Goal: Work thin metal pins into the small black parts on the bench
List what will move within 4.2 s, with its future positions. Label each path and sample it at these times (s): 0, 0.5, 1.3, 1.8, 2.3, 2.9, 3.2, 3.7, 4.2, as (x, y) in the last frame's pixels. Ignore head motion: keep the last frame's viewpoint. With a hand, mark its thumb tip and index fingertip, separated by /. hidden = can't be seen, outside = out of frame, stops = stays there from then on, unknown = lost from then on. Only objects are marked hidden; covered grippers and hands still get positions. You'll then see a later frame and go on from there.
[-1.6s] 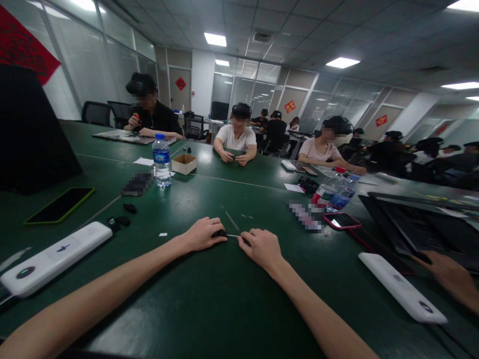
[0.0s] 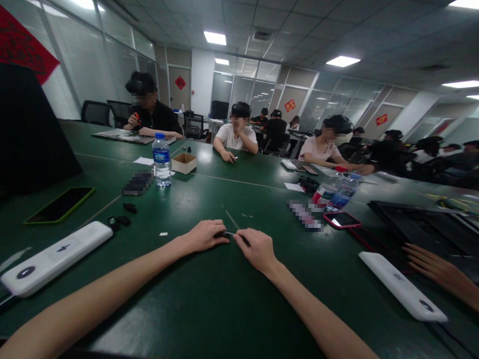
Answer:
small black plastic key fob shell: (222, 234) (222, 235) (222, 235) (221, 235) (224, 236) (224, 237) (231, 246) (244, 265) (239, 254)
left hand: (228, 241)/(224, 236) (228, 241)/(222, 236) (228, 241)/(223, 236) (228, 240)/(224, 236) (228, 238)/(226, 233) (224, 236)/(222, 236) (222, 233)/(221, 235) (248, 267)/(241, 261) (242, 257)/(242, 251)
right hand: (239, 233)/(239, 232) (239, 237)/(240, 240) (239, 239)/(243, 243) (237, 240)/(240, 241) (237, 241)/(241, 245) (234, 241)/(241, 249) (233, 244)/(240, 250) (243, 229)/(250, 234) (244, 231)/(249, 237)

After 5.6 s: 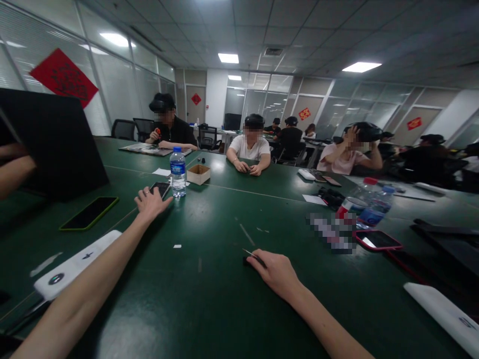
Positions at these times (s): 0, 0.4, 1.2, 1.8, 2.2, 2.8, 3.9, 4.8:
small black plastic key fob shell: (248, 260) (248, 260) (248, 260) (248, 260) (248, 260) (248, 260) (248, 260) (239, 254)
left hand: (172, 195)/(157, 189) (168, 198)/(153, 191) (165, 202)/(156, 196) (164, 201)/(147, 195) (162, 201)/(145, 196) (161, 202)/(151, 196) (180, 195)/(177, 194) (244, 259)/(247, 250)

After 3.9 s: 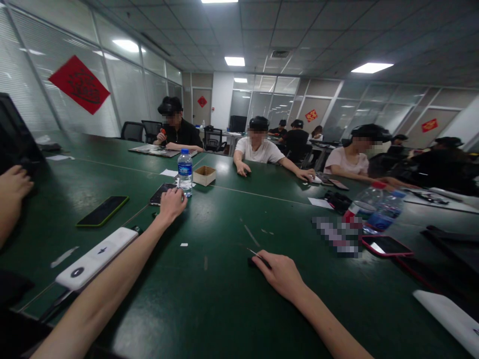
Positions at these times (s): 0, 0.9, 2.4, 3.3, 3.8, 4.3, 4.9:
small black plastic key fob shell: (251, 261) (244, 255) (245, 240) (239, 234) (240, 236) (241, 240) (241, 240)
thin black-handled screwdriver: (260, 257) (259, 256) (260, 251) (262, 246) (262, 249) (262, 252) (261, 254)
left hand: (187, 196)/(184, 194) (248, 260)/(251, 251) (247, 245)/(251, 239) (242, 237)/(244, 232) (242, 239)/(246, 233) (244, 243)/(248, 237) (246, 245)/(249, 238)
right hand: (256, 259)/(254, 262) (256, 258)/(253, 254) (260, 255)/(259, 253) (264, 249)/(262, 248) (263, 251)/(262, 251) (263, 254)/(262, 253) (263, 256)/(262, 255)

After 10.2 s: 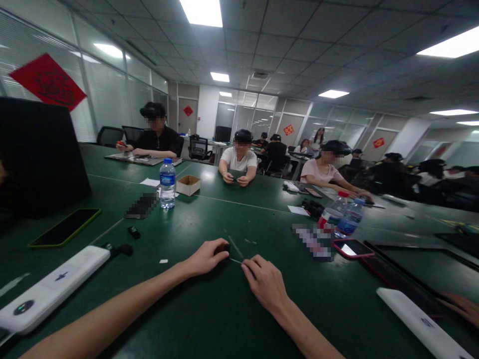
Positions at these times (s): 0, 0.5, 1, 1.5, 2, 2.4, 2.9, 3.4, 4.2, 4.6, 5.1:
small black plastic key fob shell: (224, 248) (223, 247) (223, 247) (225, 260) (225, 247) stops
thin black-handled screwdriver: (243, 263) (243, 262) (243, 262) (261, 251) (241, 262) (244, 262) stops
right hand: (245, 265)/(244, 264) (246, 263)/(243, 263) (246, 263)/(244, 263) (261, 250)/(257, 248) (242, 265)/(239, 263) (244, 264)/(241, 262) (244, 265)/(241, 262) (244, 268)/(242, 266) (246, 263)/(242, 260) stops

